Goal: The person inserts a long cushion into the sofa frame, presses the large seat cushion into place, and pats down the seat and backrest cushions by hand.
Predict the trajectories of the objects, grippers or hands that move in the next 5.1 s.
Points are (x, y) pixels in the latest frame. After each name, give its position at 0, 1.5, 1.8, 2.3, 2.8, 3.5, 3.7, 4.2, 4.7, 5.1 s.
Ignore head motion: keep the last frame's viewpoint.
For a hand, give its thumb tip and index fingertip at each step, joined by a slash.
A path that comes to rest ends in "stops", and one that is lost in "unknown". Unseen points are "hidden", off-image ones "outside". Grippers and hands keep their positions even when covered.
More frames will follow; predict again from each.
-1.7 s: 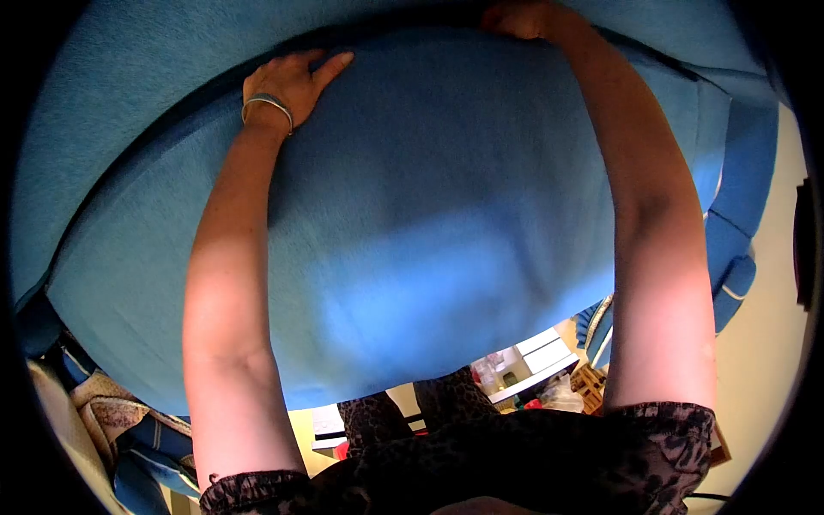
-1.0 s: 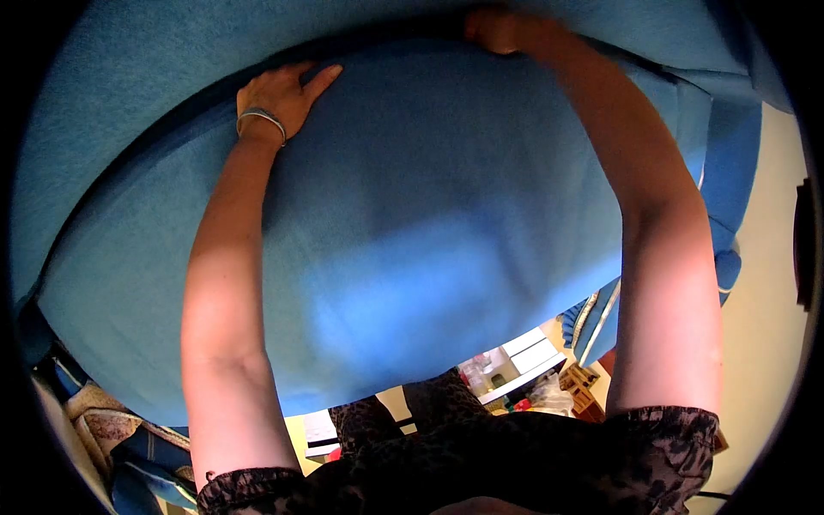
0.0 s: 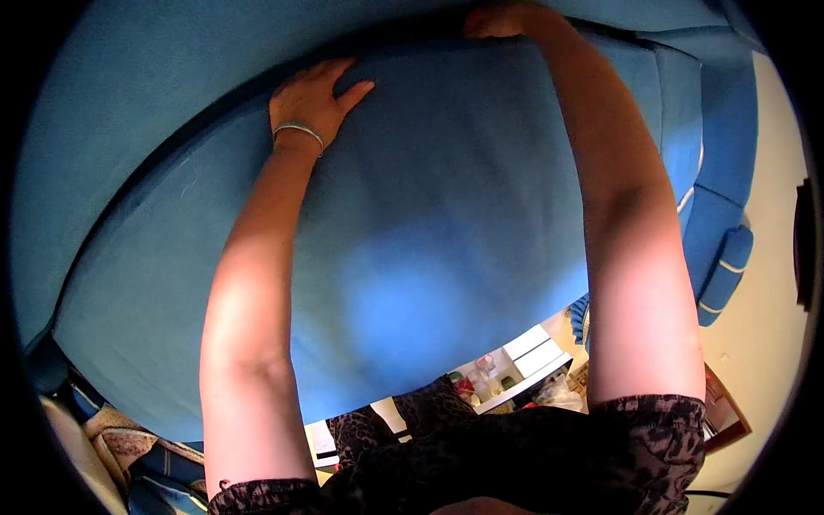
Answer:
long blue seat cushion: (406, 225) (405, 224) (402, 219) (382, 221) (374, 216) (387, 212) (406, 203) (400, 193) (398, 182) (356, 204)
left hand: (368, 86)/(344, 59) (377, 91)/(340, 57) (338, 87)/(290, 81) (320, 70)/(289, 71) (274, 90)/(241, 80) (268, 87)/(224, 83) (263, 87)/(218, 79) (238, 86)/(208, 81) (216, 90)/(192, 89) (253, 152)/(197, 121)
right hand: (473, 27)/(474, 30) (451, 23)/(454, 15) (431, 24)/(438, 17) (314, 66)/(329, 50) (314, 62)/(353, 26) (427, 85)/(434, 44) (589, 251)/(605, 254) (524, 291)/(510, 276) (539, 297)/(525, 282) (549, 284)/(547, 299)

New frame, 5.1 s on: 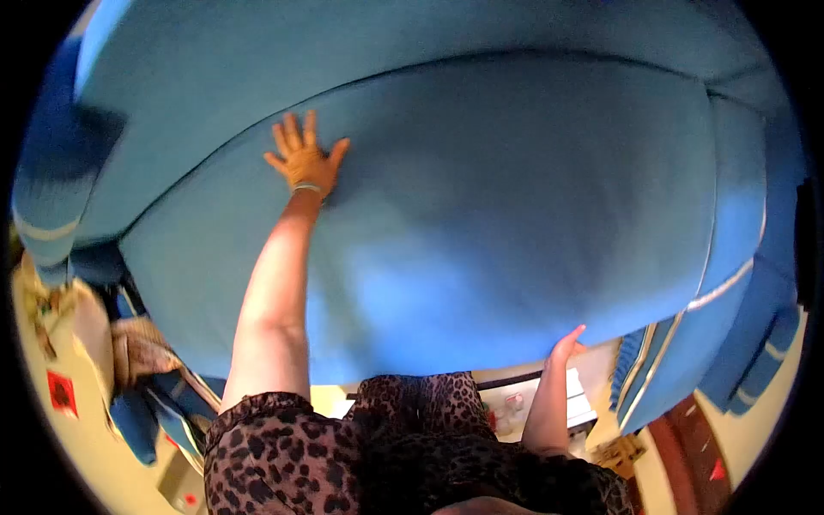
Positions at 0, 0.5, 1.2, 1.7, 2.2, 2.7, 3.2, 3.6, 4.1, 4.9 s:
long blue seat cushion: (431, 219) (305, 273) (220, 294) (194, 304) (186, 294) (415, 152) stops
left hand: (345, 143)/(308, 112) (274, 219)/(237, 197) (186, 319)/(173, 322) (193, 365)/(207, 357) (191, 369)/(203, 358) (178, 309)/(165, 306) (189, 292)/(172, 289) (187, 293)/(171, 289) (220, 304)/(198, 294) (309, 367)/(290, 345)
right hand: (583, 324)/(581, 341) (403, 264)/(418, 223) (318, 249)/(319, 210) (164, 242)/(153, 213) (152, 214)/(160, 186) (165, 264)/(151, 246) (287, 257)/(298, 245) (324, 324)/(329, 304) (348, 349)/(353, 332) (471, 298)/(493, 275)

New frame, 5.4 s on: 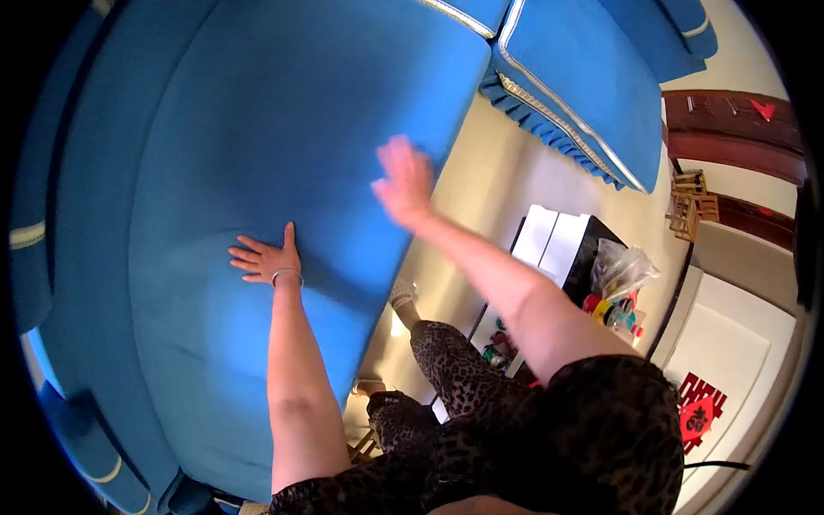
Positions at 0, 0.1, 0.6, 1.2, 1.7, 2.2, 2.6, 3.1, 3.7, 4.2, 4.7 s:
left hand: (286, 227)/(236, 237) (293, 227)/(236, 237) (301, 235)/(239, 241) (304, 240)/(240, 245) (283, 228)/(235, 240) (476, 230)/(442, 220) (233, 74)/(223, 86) unknown
right hand: (382, 188)/(388, 157) (331, 210)/(317, 181) (332, 126)/(336, 91) (395, 51)/(411, 24) (452, 21)/(457, 2) (463, 75)/(484, 62) (505, 93)/(503, 101) (552, 94)/(549, 104) (394, 238)/(394, 224) (245, 462)/(238, 427) (161, 482)/(139, 456)

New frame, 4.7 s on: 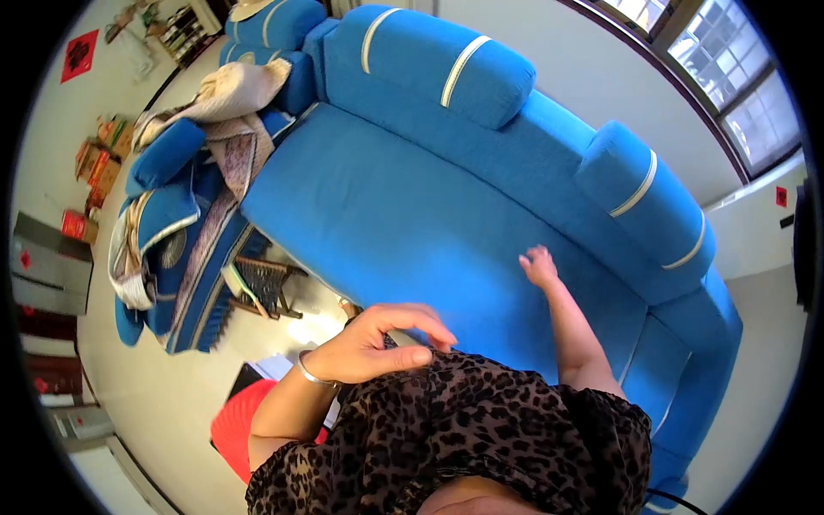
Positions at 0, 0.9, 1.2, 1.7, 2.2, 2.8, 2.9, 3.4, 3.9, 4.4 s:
left hand: (432, 359)/(450, 343) (347, 160)/(355, 158) (364, 133)/(369, 122) (448, 62)/(461, 33) outside outside outside (330, 8)/(322, 5) outside (435, 37)/(438, 24)
right hand: (520, 258)/(530, 251) (472, 16)/(492, 5) (491, 50)/(510, 46) (480, 52)/(491, 44) (479, 51)/(491, 43) (481, 56)/(491, 47) (481, 54)/(492, 44) (482, 55)/(492, 45) (480, 53)/(489, 44) (444, 32)/(458, 28)

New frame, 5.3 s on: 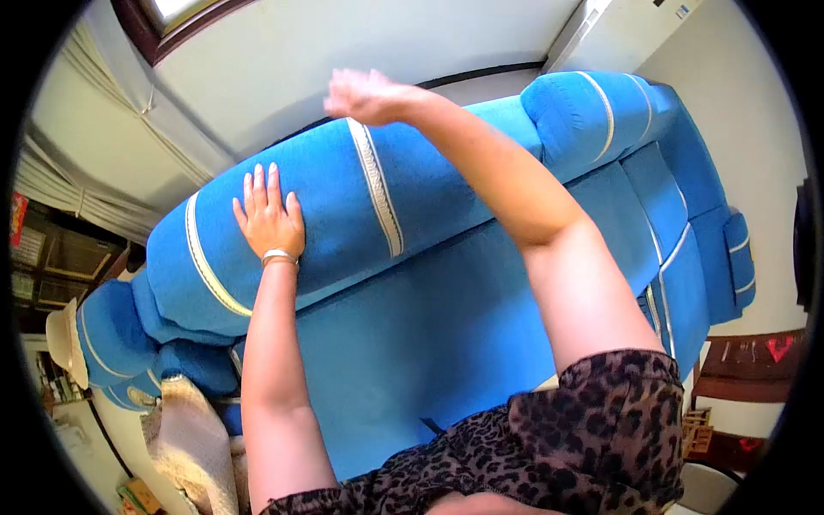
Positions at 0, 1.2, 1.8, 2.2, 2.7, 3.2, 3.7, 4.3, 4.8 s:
left hand: (290, 198)/(273, 169) (287, 194)/(271, 164) (286, 194)/(272, 163) (290, 194)/(274, 164) (286, 195)/(276, 163) (286, 195)/(274, 165) (284, 193)/(272, 165) (338, 250)/(342, 212) (206, 280)/(188, 261)
right hand: (328, 112)/(337, 96) (499, 66)/(516, 66) (464, 84)/(452, 89) (500, 69)/(511, 63) (464, 167)/(467, 143) (481, 148)/(491, 139) (385, 127)/(394, 98) (366, 134)/(370, 117) (368, 134)/(369, 113)

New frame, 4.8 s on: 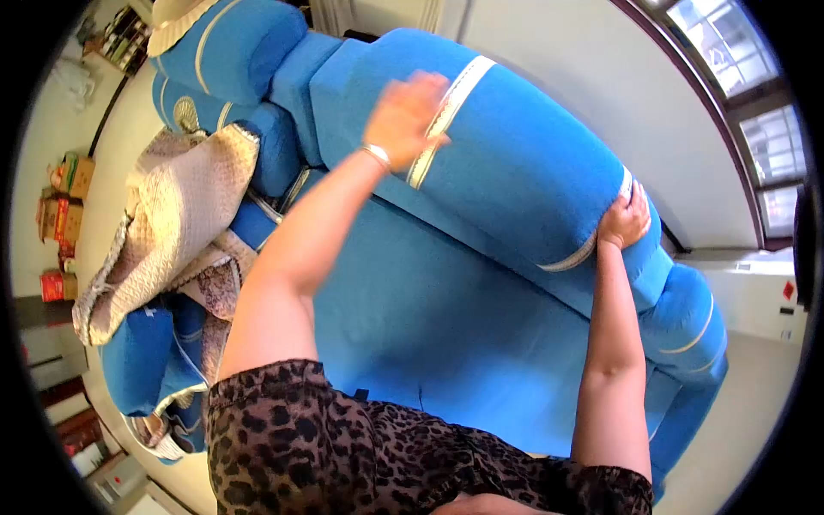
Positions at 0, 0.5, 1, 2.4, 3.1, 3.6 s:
left hand: (441, 123)/(450, 93) (316, 78)/(304, 80) (340, 105)/(334, 97) (472, 93)/(474, 55) (470, 128)/(472, 85) (466, 126)/(468, 87)
right hand: (625, 192)/(635, 181) (627, 192)/(636, 182) (630, 191)/(639, 179) (628, 195)/(638, 183) (470, 154)/(496, 114) (464, 119)/(480, 87)

